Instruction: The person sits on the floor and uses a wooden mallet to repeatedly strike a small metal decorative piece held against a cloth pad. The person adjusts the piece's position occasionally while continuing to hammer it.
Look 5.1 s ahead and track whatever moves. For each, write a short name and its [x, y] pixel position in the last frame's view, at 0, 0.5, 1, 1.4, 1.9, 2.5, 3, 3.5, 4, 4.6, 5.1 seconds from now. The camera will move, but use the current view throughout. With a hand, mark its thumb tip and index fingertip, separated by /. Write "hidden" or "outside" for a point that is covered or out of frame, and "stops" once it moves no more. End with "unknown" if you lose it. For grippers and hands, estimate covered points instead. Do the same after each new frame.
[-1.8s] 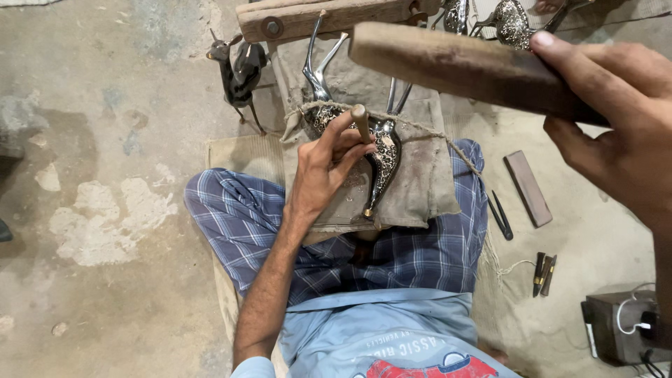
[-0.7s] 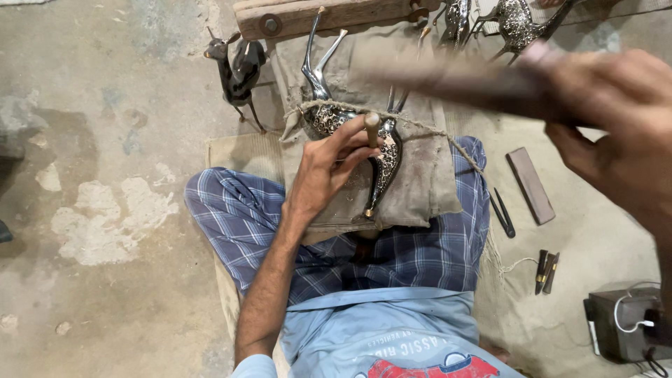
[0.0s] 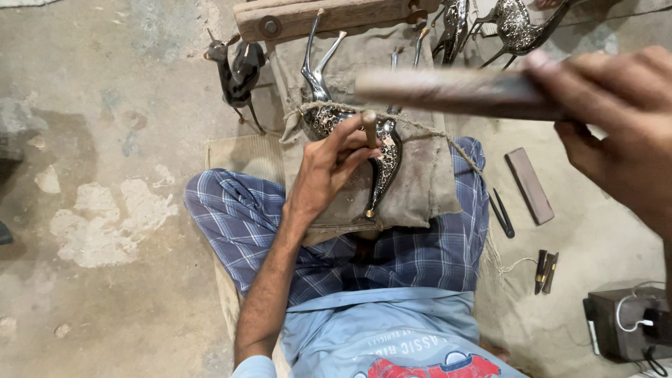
wooden mallet stick: [499, 93] [500, 108] [500, 109] [508, 99] [503, 111] [507, 107] [508, 116] [524, 97] [546, 99] [520, 114] [525, 118]
small metal chisel: [371, 130] [372, 134] [380, 135] [377, 129] [381, 136] [380, 136] [383, 140] [386, 137] [390, 146] stops
left hand: [368, 154]/[366, 116] [369, 156]/[367, 117] [371, 156]/[375, 118] [376, 157]/[373, 110] [372, 157]/[375, 117] [374, 160]/[376, 117] [375, 163]/[380, 119] [378, 164]/[381, 117] [376, 169]/[387, 126] stops
right hand: [562, 118]/[535, 55] [570, 129]/[536, 83] [561, 126]/[531, 75] [565, 124]/[543, 71] [564, 130]/[532, 81] [562, 130]/[539, 75] [562, 138]/[537, 84] [561, 136]/[558, 71] [565, 137]/[564, 73] [558, 142]/[547, 78] [571, 147]/[561, 88]

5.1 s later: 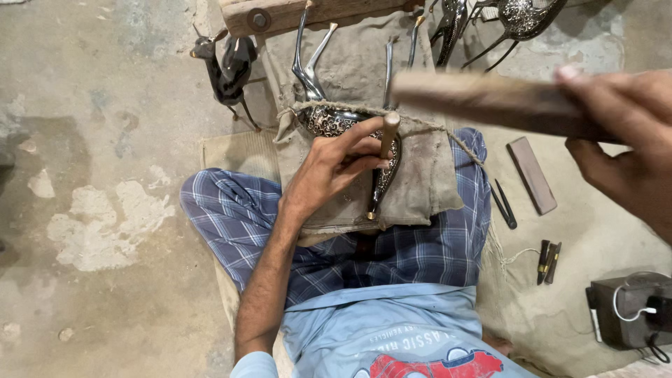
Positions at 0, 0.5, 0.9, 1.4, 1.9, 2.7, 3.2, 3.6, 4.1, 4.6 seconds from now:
wooden mallet stick: [530, 107] [519, 118] [544, 93] [532, 109] [531, 113] [527, 114] [533, 115] [539, 107] [517, 125] [514, 131]
small metal chisel: [387, 138] [395, 145] [391, 138] [393, 139] [392, 139] [391, 145] [388, 143] [396, 151] [388, 149] [391, 157]
left hand: [377, 165]/[384, 117] [376, 170]/[389, 124] [379, 167]/[386, 120] [379, 168]/[386, 120] [379, 169]/[387, 122] [380, 173]/[387, 126] [380, 172]/[387, 122] [381, 178]/[392, 129] [379, 179]/[387, 129] [378, 183]/[389, 134]
right hand: [579, 136]/[569, 74] [578, 132]/[550, 84] [581, 131]/[577, 65] [576, 137]/[567, 72] [581, 144]/[566, 84] [579, 140]/[560, 83] [577, 138]/[553, 80] [559, 138]/[560, 72] [570, 149]/[549, 98] [567, 158]/[542, 107]

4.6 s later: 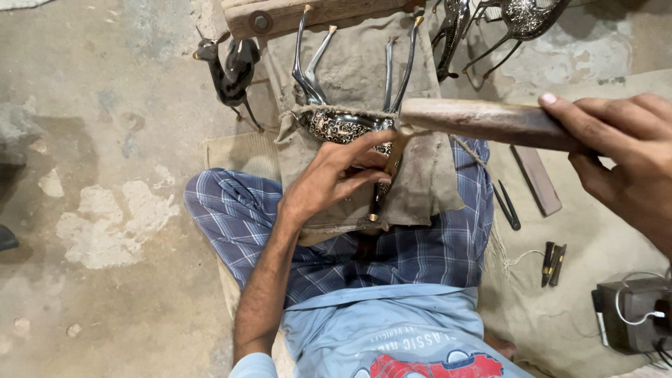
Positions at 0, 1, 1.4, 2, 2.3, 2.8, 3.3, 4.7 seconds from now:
wooden mallet stick: [525, 125] [542, 93] [516, 127] [517, 127] [514, 126] [525, 105] [526, 126] [528, 131]
left hand: [384, 179]/[394, 129] [385, 182]/[393, 131] [384, 184]/[393, 136] [385, 186]/[390, 137] [386, 183]/[383, 134] [386, 184]/[381, 135] [386, 186]/[378, 135] [388, 187]/[386, 141]
right hand: [581, 152]/[555, 100] [562, 124]/[564, 57] [557, 147]/[541, 92] [563, 148]/[541, 96] [557, 144]/[539, 90] [548, 141]/[541, 79] [540, 145]/[527, 96] [534, 155]/[524, 112]

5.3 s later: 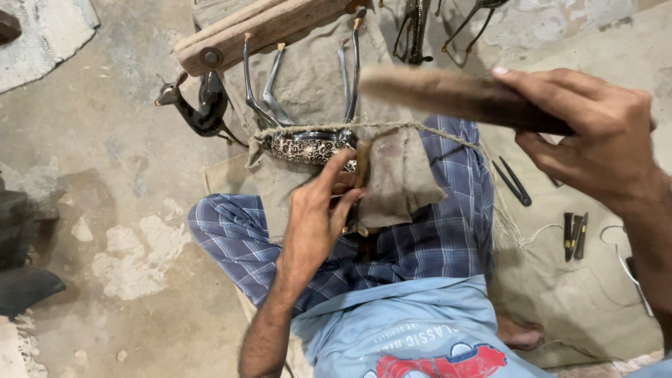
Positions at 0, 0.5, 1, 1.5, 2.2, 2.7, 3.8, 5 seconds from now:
wooden mallet stick: [499, 105] [505, 119] [509, 124] [573, 67] [507, 94] [510, 105] [515, 117] [520, 115]
small metal chisel: [361, 166] [362, 164] [365, 167] [338, 137] [374, 137] [373, 139] [374, 142] [379, 143]
left hand: [361, 193]/[352, 151] [360, 191]/[351, 152] [360, 192]/[352, 154] [365, 159]/[320, 121] [376, 154]/[366, 120] [375, 154]/[369, 121] [372, 155]/[364, 120] [377, 158]/[375, 122]
right hand: [519, 125]/[498, 71] [523, 125]/[495, 91] [528, 132]/[499, 103] [522, 112]/[572, 63] [516, 120]/[536, 69] [536, 115]/[527, 84] [561, 125]/[544, 86] [551, 119]/[539, 82]

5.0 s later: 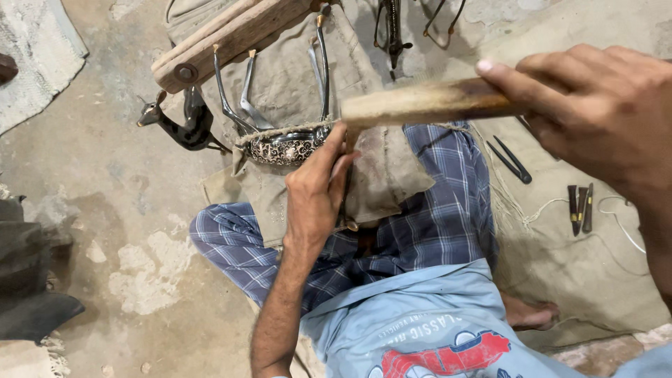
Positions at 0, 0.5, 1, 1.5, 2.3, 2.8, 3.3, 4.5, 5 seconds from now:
wooden mallet stick: [483, 98] [505, 91] [501, 90] [507, 82] [501, 94] [502, 102] [501, 105] [502, 80] [505, 84]
left hand: [351, 157]/[341, 121] [353, 159]/[345, 124] [352, 161]/[343, 129] [350, 162]/[343, 126] [351, 166]/[346, 130] [351, 167]/[348, 132] [352, 170]/[347, 133] stops
right hand: [519, 97]/[493, 62] [530, 106]/[525, 57] [517, 105]/[493, 75] [516, 101]/[493, 66] [514, 95]/[486, 76] [520, 104]/[504, 72] [526, 101]/[495, 76] [507, 106]/[491, 78] [503, 107]/[491, 66]

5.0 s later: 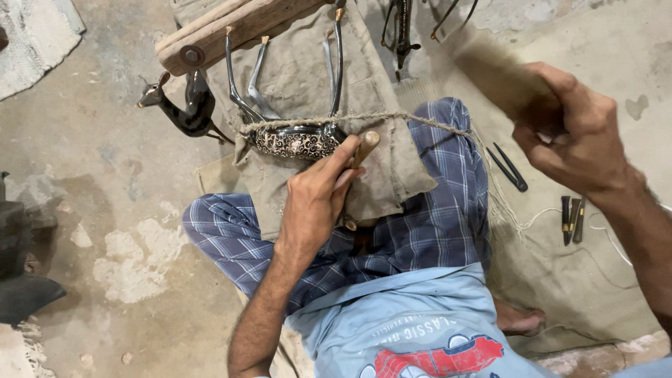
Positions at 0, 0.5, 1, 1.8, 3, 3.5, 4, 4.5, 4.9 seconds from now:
wooden mallet stick: [520, 92] [497, 103] [503, 109] [497, 111] [503, 85] [491, 93] [493, 100] [488, 107] [480, 123]
small metal chisel: [363, 150] [361, 152] [362, 153] [358, 155] [357, 155] [354, 157] [353, 159] [352, 160] [350, 164]
left hand: [356, 171]/[354, 134] [356, 174]/[353, 136] [355, 177]/[353, 137] [350, 181]/[348, 140] [346, 187]/[349, 141] [347, 188]/[344, 144] [346, 189]/[344, 144] [347, 190]/[342, 146] [345, 192]/[339, 150]
right hand: [515, 116]/[507, 74] [517, 109]/[511, 70] [517, 118]/[508, 85] [508, 112]/[498, 90] [506, 121]/[498, 87] [502, 112]/[500, 76] [497, 120]/[491, 86] [504, 120]/[496, 86] [498, 128]/[484, 100]

